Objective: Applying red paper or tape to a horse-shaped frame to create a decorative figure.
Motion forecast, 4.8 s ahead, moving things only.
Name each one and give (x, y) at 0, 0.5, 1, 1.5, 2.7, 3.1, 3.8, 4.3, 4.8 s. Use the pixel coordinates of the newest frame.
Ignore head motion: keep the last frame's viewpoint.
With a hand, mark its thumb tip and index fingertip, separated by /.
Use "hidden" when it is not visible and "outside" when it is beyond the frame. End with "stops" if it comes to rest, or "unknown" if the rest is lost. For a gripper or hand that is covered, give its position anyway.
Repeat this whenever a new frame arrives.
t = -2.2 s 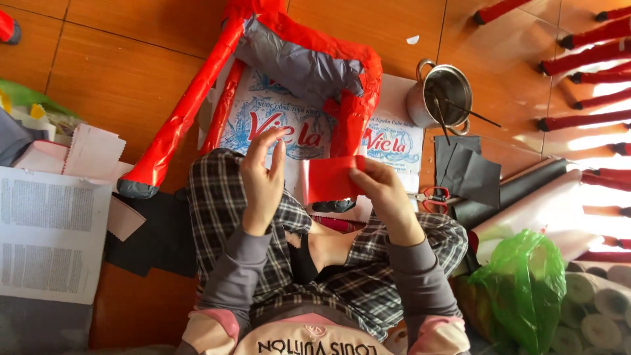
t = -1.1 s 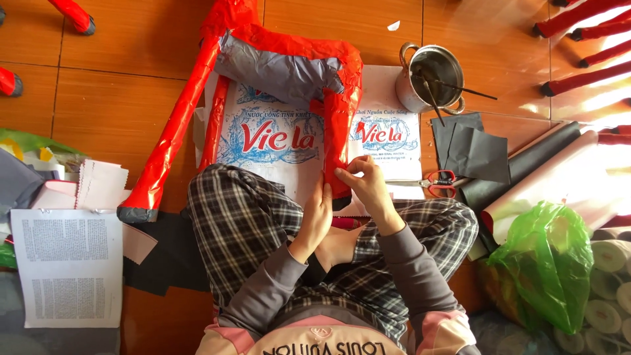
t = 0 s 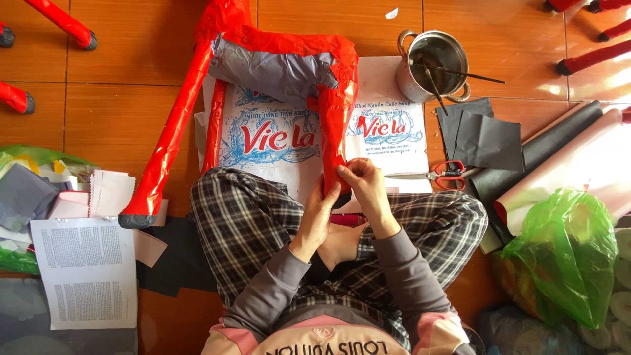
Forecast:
red paper horse figure: (276, 59) (276, 59) (276, 65) (275, 66) (273, 63) (270, 60) (266, 67) outside (369, 52)
left hand: (339, 178)/(329, 160) (341, 181)/(329, 166) (338, 185)/(318, 169) (327, 182)/(313, 171) (302, 174)/(333, 178) (218, 166)/(233, 155) (166, 136)/(187, 129) (193, 125)/(191, 80) (262, 157)/(256, 135)
right hand: (336, 166)/(342, 178) (353, 157)/(350, 149) (327, 156)/(356, 125) (318, 155)/(350, 125) (351, 171)/(355, 149) (363, 143)/(373, 122) (328, 140)/(355, 125) (356, 132)/(375, 100) (365, 129)/(372, 118)

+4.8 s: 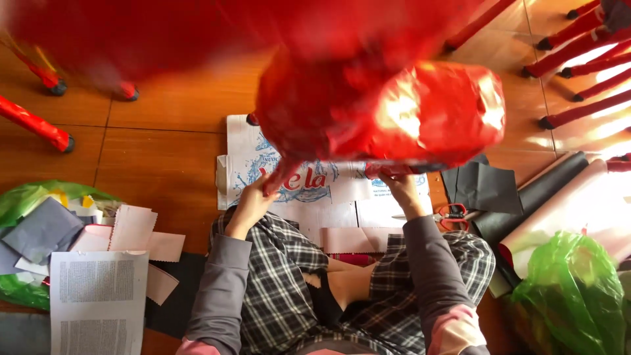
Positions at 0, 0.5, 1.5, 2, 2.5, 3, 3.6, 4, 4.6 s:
red paper horse figure: (380, 108) (373, 93) (364, 100) (350, 114) (340, 119) (337, 124) (351, 116) (361, 105) (373, 89)
left hand: (282, 196)/(278, 176) (285, 192)/(276, 174) (259, 192)/(257, 168) (276, 89)/(256, 54) (255, 73)/(237, 46) (245, 95)/(230, 76) (261, 140)/(253, 127) (288, 189)/(275, 171) (300, 185)/(282, 176)
right hand: (376, 173)/(382, 164) (376, 177)/(381, 160) (383, 190)/(386, 171) (390, 136)/(390, 124) (399, 118)/(399, 105) (385, 110)/(383, 97) (377, 190)/(379, 175) (370, 176)/(376, 171) (380, 183)/(390, 176)

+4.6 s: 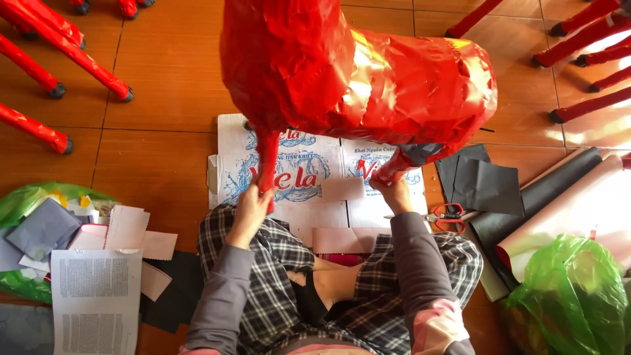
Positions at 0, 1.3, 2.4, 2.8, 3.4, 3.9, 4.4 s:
red paper horse figure: (363, 87) (339, 91) (369, 105) (365, 108) (367, 114) (358, 111) (346, 111)
pale pink paper piece: (343, 189) (324, 214) (312, 205) stops
left hand: (282, 188)/(266, 179) (324, 212)/(307, 205) (369, 195)/(362, 171) (370, 187)/(365, 169) (369, 185)/(365, 167) (372, 190)/(365, 167) (375, 190)/(371, 169)
right hand: (370, 184)/(381, 176) (331, 247)/(326, 222) (368, 182)/(385, 166) (369, 183)/(381, 166) (367, 179)/(379, 170) (376, 191)/(382, 171) (376, 179)/(377, 165)

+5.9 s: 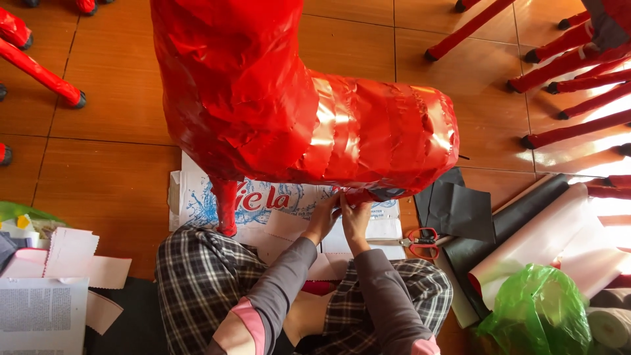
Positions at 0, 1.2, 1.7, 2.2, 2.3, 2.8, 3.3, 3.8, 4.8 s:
red paper horse figure: (320, 128) (317, 128) (302, 116) (302, 116) (302, 116) (302, 117) (310, 128) (318, 131) (323, 130)
pale pink paper piece: (287, 225) (287, 225) (287, 225) (287, 225) (287, 225) (287, 225) (287, 225) (287, 225) (301, 232)
left hand: (345, 210)/(347, 189) (345, 211)/(350, 189) (341, 186)/(348, 181) (348, 182)/(361, 186) (348, 181)/(362, 188) (343, 211)/(353, 188) (362, 212)/(355, 191) (355, 213)/(354, 187) (309, 227)/(307, 214)
right hand: (342, 193)/(347, 193) (341, 195)/(364, 187) (352, 225)/(369, 206) (343, 218)/(369, 194) (344, 219)/(369, 194) (358, 215)/(361, 188) (356, 219)/(361, 192) (346, 206)/(367, 190) (389, 225)/(395, 214)

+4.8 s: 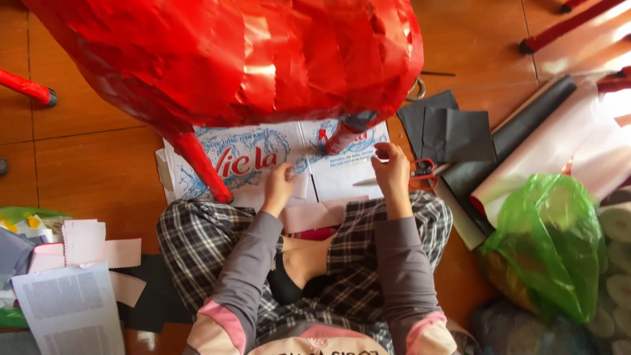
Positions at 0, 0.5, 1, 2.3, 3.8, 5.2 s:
pale pink paper piece: (292, 185) (287, 184) (289, 188) (316, 198) (291, 201) (298, 207)
red-handled scissors: (412, 177) (412, 177) (395, 181) (322, 278) (402, 150) (398, 158)
left hand: (298, 178)/(294, 167) (285, 199)/(281, 192) (276, 183)/(266, 182) (295, 200)/(292, 196) (303, 214)/(308, 212) (298, 201)/(300, 199)
right hand: (373, 159)/(377, 146) (358, 185)/(356, 189) (400, 171)/(400, 168) (320, 299)/(308, 274) (410, 153)/(408, 155) (383, 119)/(375, 118)

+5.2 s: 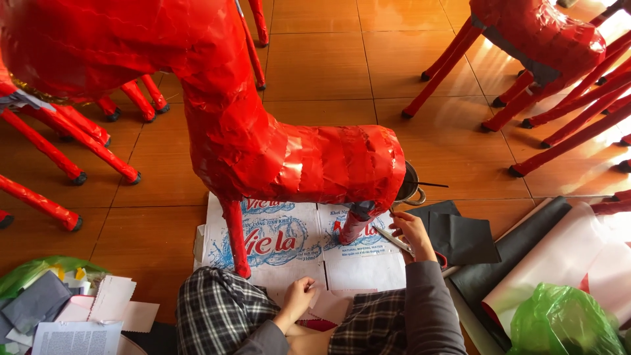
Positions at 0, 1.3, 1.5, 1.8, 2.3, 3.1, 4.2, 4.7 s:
pale pink paper piece: (314, 294) (268, 258) (262, 257) (263, 256) (274, 264) (259, 253) (242, 254) hidden
thin glue brush: (394, 209) (304, 277) (302, 285) (304, 287) (305, 274) (307, 282) hidden hidden
left hand: (314, 288)/(317, 286) (258, 271)/(259, 248) (255, 264)/(249, 246) (257, 263)/(252, 244) (268, 268)/(266, 250) (251, 259)/(248, 242) (232, 254)/(230, 228) (214, 230)/(170, 205)
right hand: (395, 218)/(388, 217) (337, 299)/(325, 293) (336, 303)/(323, 297) (335, 303)/(322, 295) (338, 295)/(327, 286) (348, 298)/(337, 293) (255, 257)/(243, 258) (246, 213)/(250, 215)

